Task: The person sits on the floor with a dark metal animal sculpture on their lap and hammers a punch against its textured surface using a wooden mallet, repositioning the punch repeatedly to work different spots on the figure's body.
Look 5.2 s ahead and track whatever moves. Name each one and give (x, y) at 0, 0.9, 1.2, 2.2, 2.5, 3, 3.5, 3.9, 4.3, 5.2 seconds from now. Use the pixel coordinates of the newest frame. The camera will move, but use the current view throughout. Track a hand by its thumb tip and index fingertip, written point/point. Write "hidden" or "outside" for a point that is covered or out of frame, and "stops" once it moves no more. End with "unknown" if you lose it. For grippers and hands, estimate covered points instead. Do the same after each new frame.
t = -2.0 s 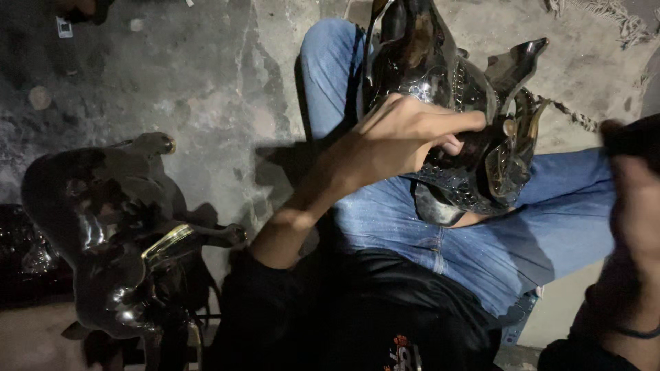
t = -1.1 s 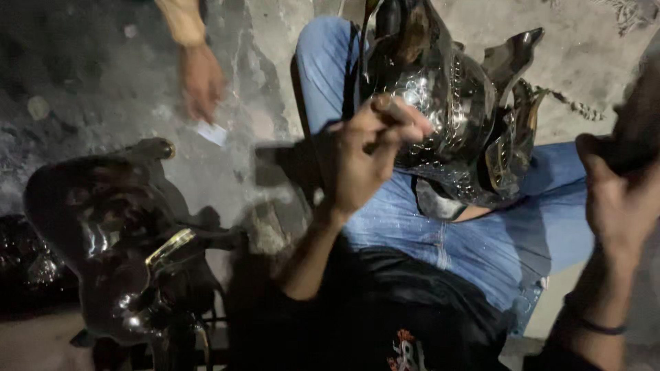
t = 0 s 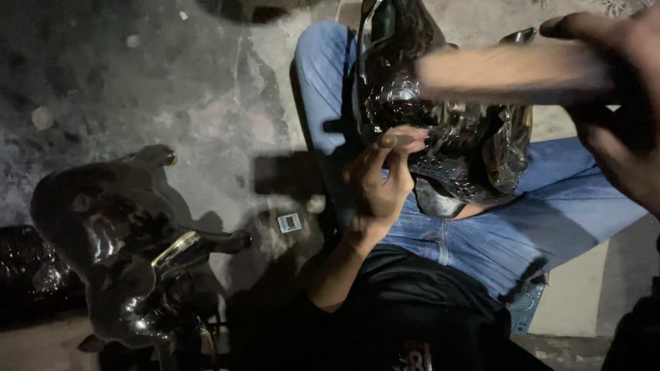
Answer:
small metal punch: (400, 140) (404, 141) (405, 141) hidden hidden hidden (483, 137) (489, 147) (490, 155) (486, 169)
flat wooden mallet stick: (552, 76) (478, 100) (484, 93) (545, 118) (550, 114) (577, 141) (620, 162) (617, 179) (622, 198) (589, 204)
left hand: (406, 138)/(415, 137) (399, 153)/(393, 152) (406, 151)/(414, 146) (404, 154)/(414, 140) (408, 155)/(414, 144) (418, 145)/(442, 135) (440, 137)/(473, 129) (446, 138)/(487, 136) (449, 140)/(491, 143) (452, 149)/(505, 154)
right hand: (562, 105)/(557, 60) (552, 122)/(478, 51) (565, 77)/(475, 55) (587, 120)/(521, 88) (592, 136)/(553, 72) (571, 163)/(587, 86) (559, 176)/(606, 124) (554, 176)/(620, 161) (570, 176)/(656, 158) (516, 196)/(579, 185)

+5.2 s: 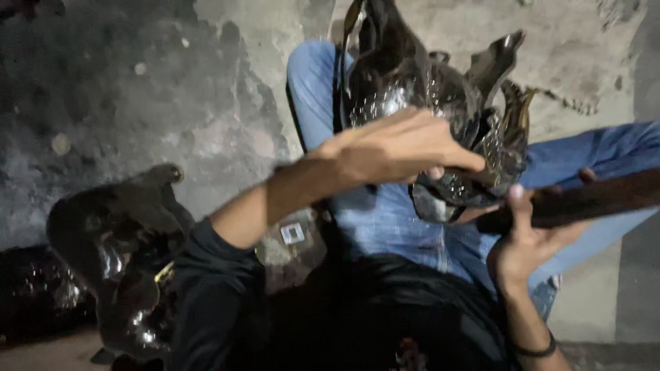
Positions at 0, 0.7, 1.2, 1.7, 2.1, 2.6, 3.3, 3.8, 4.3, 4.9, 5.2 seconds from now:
small metal punch: (470, 173) (397, 120) (417, 139) (421, 141) (413, 148) (394, 149) hidden hidden hidden (323, 163) (337, 157)
flat wooden mallet stick: (583, 203) (602, 178) (591, 150) (591, 111) (580, 95) (548, 79) (499, 93) (457, 125) (494, 105) (555, 115) (633, 161)
left hand: (436, 155)/(488, 157) (411, 136)/(413, 125) (405, 139)/(420, 125) (407, 146)/(419, 133) (402, 159)/(416, 149) (393, 156)/(400, 160) (393, 169)/(398, 163) (395, 181)/(398, 166) (400, 198)/(399, 168) (345, 166)/(338, 152) (363, 154)/(360, 147)
right hand: (509, 198)/(572, 184) (568, 182)/(622, 157) (530, 153)/(562, 98) (551, 140)/(519, 79) (568, 146)/(514, 87) (555, 106)/(507, 66) (488, 122)/(405, 93) (477, 125)/(417, 110) (472, 110)/(395, 122) (560, 151)/(544, 86) (596, 143)/(633, 127)

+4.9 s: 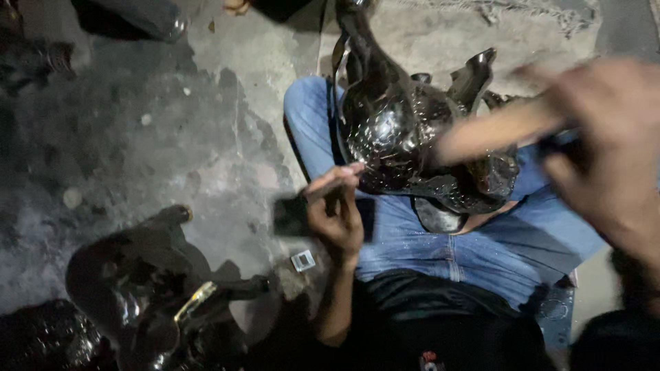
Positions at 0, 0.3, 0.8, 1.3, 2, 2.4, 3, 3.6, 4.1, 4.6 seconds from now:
small metal punch: (330, 185) (342, 178) (355, 174) hidden hidden (359, 167) (363, 157) (378, 147) (386, 145) (355, 130)
flat wooden mallet stick: (536, 118) (619, 151) (503, 83) (374, 130) (360, 141) (365, 131) (391, 104) (422, 88) (453, 88) (524, 91)
left hand: (351, 186)/(343, 174) (366, 173)/(363, 167) (373, 168)/(373, 164) (377, 172)/(377, 175) (375, 169)/(379, 164) (370, 168)/(376, 162) (372, 162)/(382, 159) (380, 152)/(387, 153) (384, 161)/(389, 155) (374, 140)/(368, 125)
right hand: (547, 150)/(521, 94) (581, 139)/(612, 120) (530, 101)/(538, 70) (404, 99)/(348, 83) (417, 80)/(330, 111) (436, 72)/(338, 100) (430, 70)/(368, 56) (461, 96)/(418, 38) (494, 71)/(430, 44) (530, 142)/(530, 85)

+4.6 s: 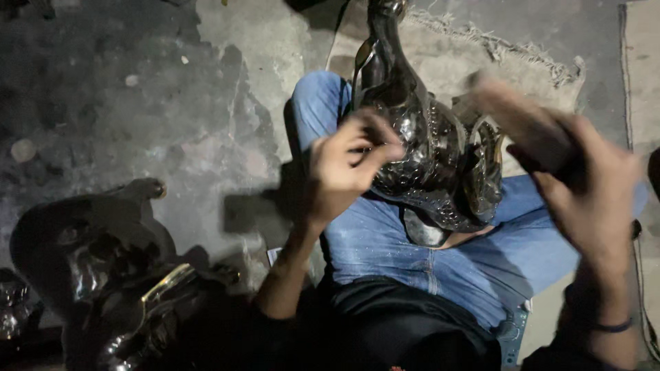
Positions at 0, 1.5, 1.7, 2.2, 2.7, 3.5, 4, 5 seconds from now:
small metal punch: (375, 134) (450, 155) (431, 151) (358, 157) (369, 175) hidden hidden (388, 158)
flat wooden mallet stick: (536, 129) (573, 186) (589, 163) (579, 174) (571, 107) (432, 153) (428, 137) (474, 100)
left hand: (391, 147)/(388, 132) (413, 159)/(453, 140) (399, 159)/(430, 141) (381, 160)/(377, 154) (392, 170)/(387, 168) (361, 198)/(369, 186) (391, 176)/(381, 175) (397, 163)/(401, 163)
right hand: (533, 175)/(545, 124) (533, 184)/(577, 153) (562, 204)/(542, 146) (533, 189)/(564, 185) (529, 145)/(558, 127) (456, 127)/(382, 129) (456, 108)/(386, 118) (496, 76)/(477, 64)

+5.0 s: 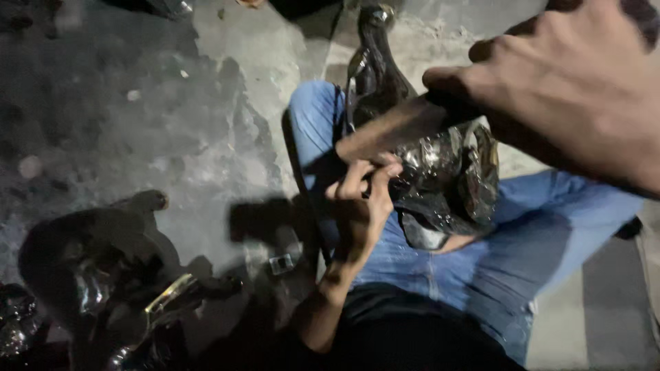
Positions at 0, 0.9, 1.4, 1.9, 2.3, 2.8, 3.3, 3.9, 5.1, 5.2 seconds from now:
small metal punch: (379, 162) (399, 141) (414, 142) (440, 153) (365, 133) (371, 171) (375, 172) (379, 174) (390, 160) (393, 166)
flat wooden mallet stick: (459, 103) (486, 78) (519, 121) (544, 130) (584, 172) (582, 115) (422, 149) (400, 140) (477, 85) (456, 125)
left hand: (388, 167)/(392, 166) (398, 156)/(398, 146) (407, 159)/(415, 134) (409, 162)/(440, 141) (385, 152)/(386, 145) (383, 171)/(384, 168) (385, 180)/(383, 182) (377, 175)/(380, 172) (387, 165)/(399, 165) (388, 165)/(398, 167)
right hand: (478, 78)/(459, 68) (519, 115)/(480, 81) (552, 144)/(517, 99) (535, 166)/(518, 125) (545, 178)/(566, 157) (532, 154)/(561, 147) (465, 136)/(428, 129) (469, 128)/(397, 125) (499, 139)/(476, 66) (496, 142)/(460, 89)

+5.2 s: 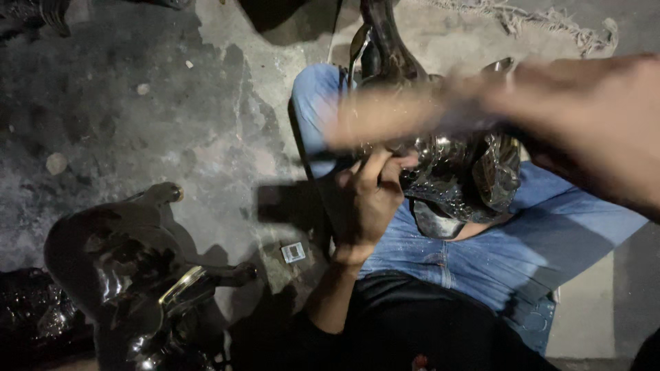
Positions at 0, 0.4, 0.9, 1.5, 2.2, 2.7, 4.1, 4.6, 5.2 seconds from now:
small metal punch: (400, 153) (388, 154) hidden hidden (371, 167) hidden hidden hidden hidden
flat wooden mallet stick: (469, 105) (460, 113) (401, 156) (433, 151) (536, 101) (408, 152) (404, 144) stops
left hand: (394, 152)/(405, 153) (391, 158)/(397, 153) (382, 176)/(382, 165) (370, 170)/(365, 164) (390, 158)/(390, 155) (342, 193)/(372, 174) (384, 168)/(387, 164) (373, 183)/(370, 177) (348, 185)/(371, 175)
right hand: (515, 122)/(473, 64) (523, 127)/(463, 80) (494, 108)/(387, 132) (500, 152)/(418, 132) (512, 153)/(530, 88) (465, 112)/(369, 127) (471, 94)/(374, 115) (460, 85)/(355, 108) (460, 94)/(369, 116)

